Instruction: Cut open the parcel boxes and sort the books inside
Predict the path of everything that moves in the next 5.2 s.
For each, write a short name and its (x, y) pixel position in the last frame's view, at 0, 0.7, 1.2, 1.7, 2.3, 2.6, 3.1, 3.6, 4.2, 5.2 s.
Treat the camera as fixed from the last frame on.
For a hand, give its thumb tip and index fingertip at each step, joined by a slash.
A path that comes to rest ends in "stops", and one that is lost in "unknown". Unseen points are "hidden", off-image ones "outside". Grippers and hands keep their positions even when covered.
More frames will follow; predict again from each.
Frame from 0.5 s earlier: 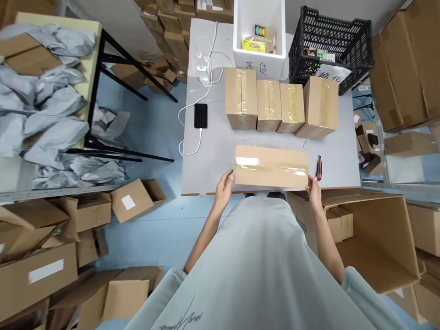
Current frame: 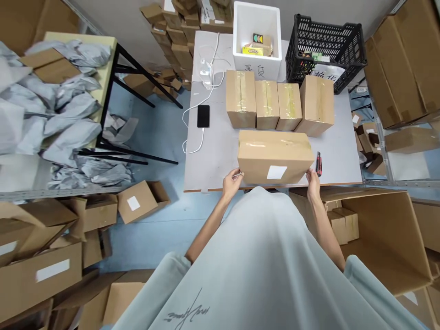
long taped cardboard parcel box: (275, 158) (274, 160) (276, 156) (279, 161) (280, 161) (277, 160) (281, 154) (275, 158) (275, 154) (265, 152)
left hand: (242, 173)/(242, 169) (240, 173)/(242, 174) (234, 175)/(240, 173) (233, 165)/(240, 162) (244, 167)/(241, 164) (252, 174)/(247, 169) (256, 172)/(253, 169) (250, 163)/(251, 168) (241, 170)/(249, 170) (237, 151)/(231, 148)
right hand: (312, 168)/(304, 166) (310, 166)/(304, 168) (315, 168)/(308, 168) (321, 158)/(314, 158) (321, 162)/(314, 160) (303, 169)/(300, 166) (307, 161)/(303, 159) (301, 159)/(296, 160) (300, 173)/(299, 162) (293, 150)/(293, 155)

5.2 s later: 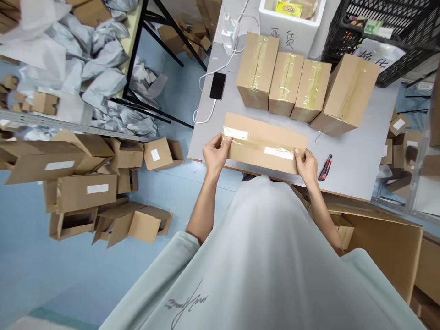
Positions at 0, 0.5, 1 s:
long taped cardboard parcel box: (264, 144) (252, 131) (272, 134)
left hand: (230, 135)/(229, 131) (240, 136)/(252, 137) (239, 129)/(243, 120)
right hand: (296, 149)/(296, 154) (296, 144)/(302, 141) (301, 144)/(313, 130)

